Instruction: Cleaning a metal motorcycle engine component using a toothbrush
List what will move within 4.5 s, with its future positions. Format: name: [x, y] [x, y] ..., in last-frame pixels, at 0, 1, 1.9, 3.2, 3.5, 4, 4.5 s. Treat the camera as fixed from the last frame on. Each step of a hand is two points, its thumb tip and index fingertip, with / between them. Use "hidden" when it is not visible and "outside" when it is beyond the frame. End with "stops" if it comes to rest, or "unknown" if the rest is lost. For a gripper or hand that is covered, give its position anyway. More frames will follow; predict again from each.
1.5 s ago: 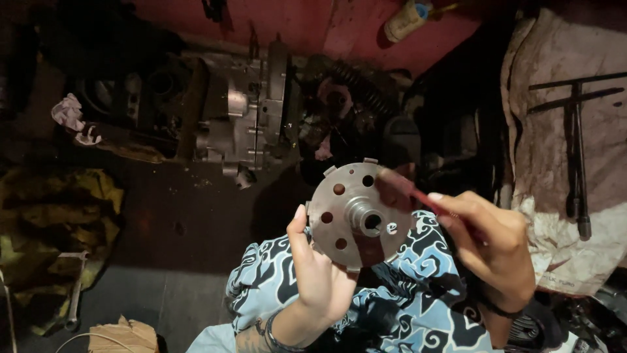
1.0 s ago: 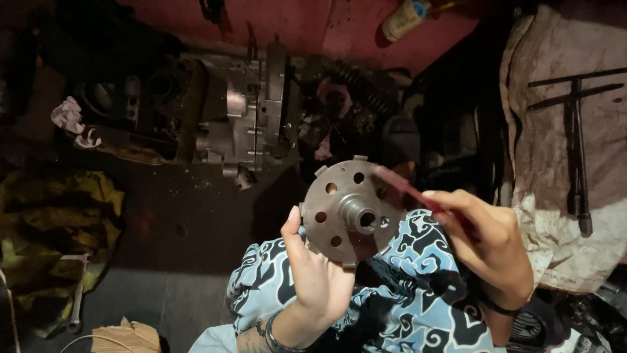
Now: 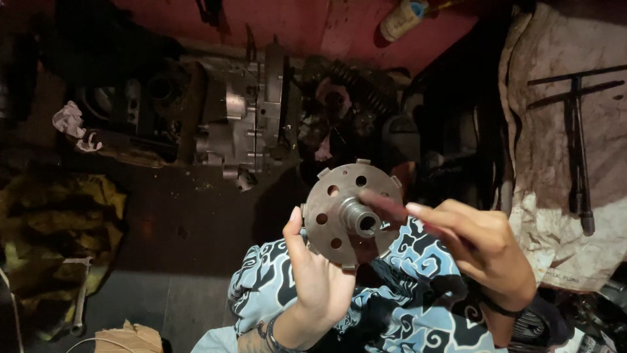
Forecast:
red toothbrush: [411, 215] [412, 209] [414, 207] [425, 197] [423, 200] [422, 197] [411, 215]
right hand: [430, 239]/[410, 207] [440, 234]/[417, 201] [434, 230]/[415, 198] [437, 218]/[426, 187] [438, 223]/[424, 192] [436, 217]/[423, 187] [432, 241]/[409, 210]

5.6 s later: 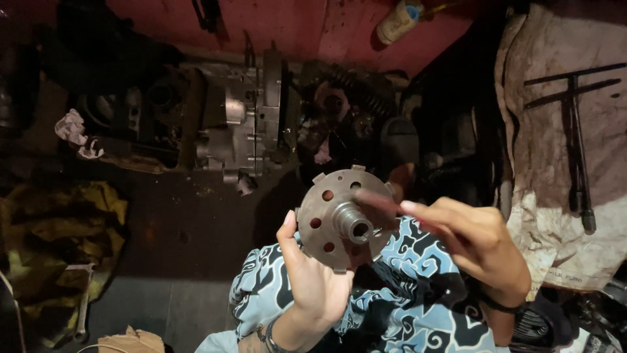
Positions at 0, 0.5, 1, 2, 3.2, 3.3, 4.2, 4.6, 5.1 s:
red toothbrush: [408, 214] [407, 218] [406, 216] [419, 203] [404, 214] [418, 202] [411, 208] [412, 206] [424, 206]
right hand: [431, 233]/[407, 205] [427, 243]/[404, 213] [429, 244]/[401, 211] [430, 225]/[416, 194] [427, 240]/[402, 207] [431, 225]/[416, 192] [429, 230]/[410, 200] [432, 231]/[412, 198] [430, 227]/[423, 199]

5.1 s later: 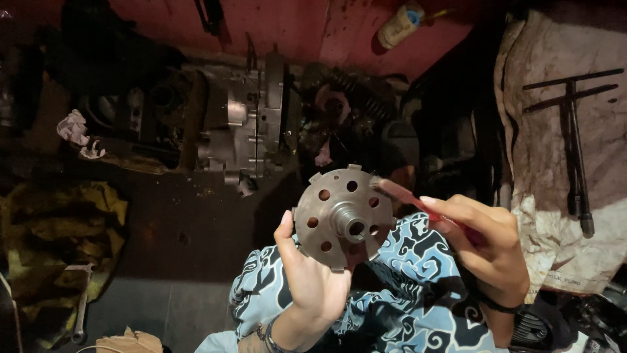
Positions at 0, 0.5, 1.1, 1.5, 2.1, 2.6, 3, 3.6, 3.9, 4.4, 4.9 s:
round metal clutch plate with holes and shaft: [343, 218] [344, 217] [339, 215] [327, 213] [323, 212] [328, 212] stops
red toothbrush: [425, 207] [406, 215] [421, 204] [407, 211] [405, 225] [402, 235] [401, 236] [403, 241] [404, 242] [409, 221] [403, 244]
left hand: [287, 215]/[334, 191] [289, 216]/[337, 189] [284, 218]/[335, 190] [274, 217]/[315, 187] [272, 217]/[320, 181] [275, 217]/[318, 183] [270, 217]/[309, 184] [272, 218]/[313, 184] [273, 220]/[319, 184] [273, 217]/[314, 182] [274, 219]/[315, 187]
right hand: [431, 228]/[424, 200] [430, 243]/[404, 209] [429, 228]/[414, 197] [428, 236]/[406, 204] [431, 248]/[403, 220] [432, 262]/[397, 234] [429, 261]/[398, 233] [436, 267]/[397, 238] [443, 274]/[399, 241] [432, 246]/[407, 215] [439, 270]/[395, 242]

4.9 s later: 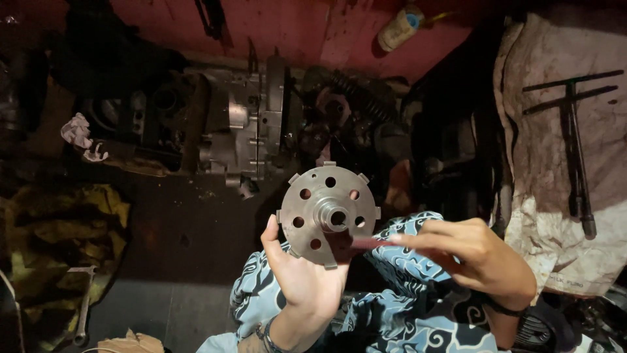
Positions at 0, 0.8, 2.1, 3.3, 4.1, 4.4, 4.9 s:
round metal clutch plate with holes and shaft: [328, 215] [331, 214] [345, 219] [346, 219] [332, 216] [328, 215] [335, 216]
red toothbrush: [404, 244] [407, 232] [408, 213] [419, 203] [413, 211] [405, 247] [412, 217]
left hand: [275, 219]/[316, 187] [278, 219]/[326, 188] [295, 213]/[339, 192] [293, 213]/[336, 195] [277, 218]/[320, 187] [273, 220]/[312, 189] [280, 217]/[318, 188]
right hand: [440, 270]/[395, 242] [437, 263]/[401, 231] [434, 243]/[406, 204] [436, 226]/[416, 192] [439, 241]/[413, 203] [430, 265]/[395, 242] [437, 245]/[409, 209]

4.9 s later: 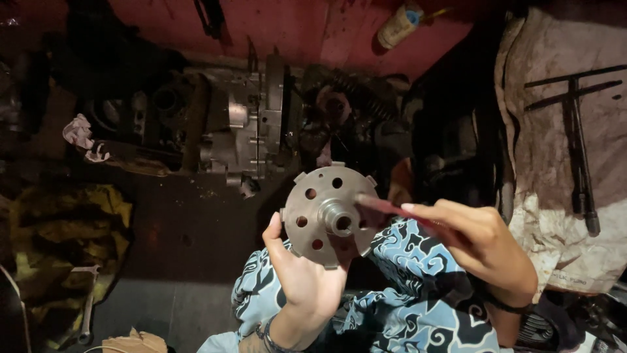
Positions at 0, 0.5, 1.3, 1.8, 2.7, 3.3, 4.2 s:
round metal clutch plate with holes and shaft: [333, 215] [350, 220] [347, 220] [357, 225] [372, 230] [370, 233] [379, 242]
red toothbrush: [410, 215] [421, 198] [409, 212] [414, 215] [425, 154] [391, 137] [398, 166]
left hand: [278, 216]/[317, 187] [296, 212]/[339, 195] [294, 214]/[342, 190] [305, 216]/[349, 198] [314, 217]/[379, 198] [320, 224]/[371, 197] [331, 229]/[378, 211]
right hand: [437, 242]/[407, 207] [439, 221]/[418, 187] [434, 238]/[406, 206] [432, 241]/[410, 210] [428, 158]/[423, 153] [381, 133]/[396, 129] [385, 163]/[397, 163]

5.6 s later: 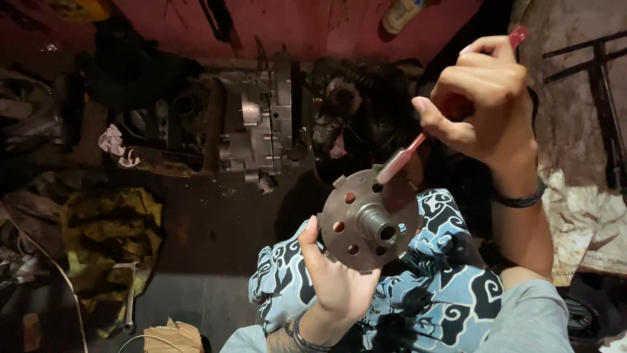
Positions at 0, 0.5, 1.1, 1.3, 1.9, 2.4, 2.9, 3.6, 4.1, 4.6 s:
round metal clutch plate with holes and shaft: [369, 220] [368, 217] [359, 216] [351, 214] [353, 213] [353, 213] [365, 222] [370, 221] [373, 221] [378, 224]
red toothbrush: [439, 118] [440, 122] [411, 145] [403, 162] [405, 173] [406, 162] [425, 123] [433, 135] [408, 156] [401, 160]
left hand: [314, 219]/[360, 192] [317, 221]/[365, 188] [308, 226]/[352, 196] [297, 225]/[340, 191] [300, 223]/[341, 191] [300, 224]/[341, 189] [305, 233]/[343, 207] [316, 224]/[366, 198] [317, 223]/[368, 194] [323, 224]/[372, 198]
right hand: [418, 99]/[443, 106] [411, 102]/[436, 117] [397, 136]/[406, 137] [395, 172]/[394, 162] [406, 183]/[406, 174] [405, 169]/[408, 161] [430, 130]/[432, 122] [440, 148]/[423, 133] [403, 166]/[390, 158] [396, 171]/[382, 164]

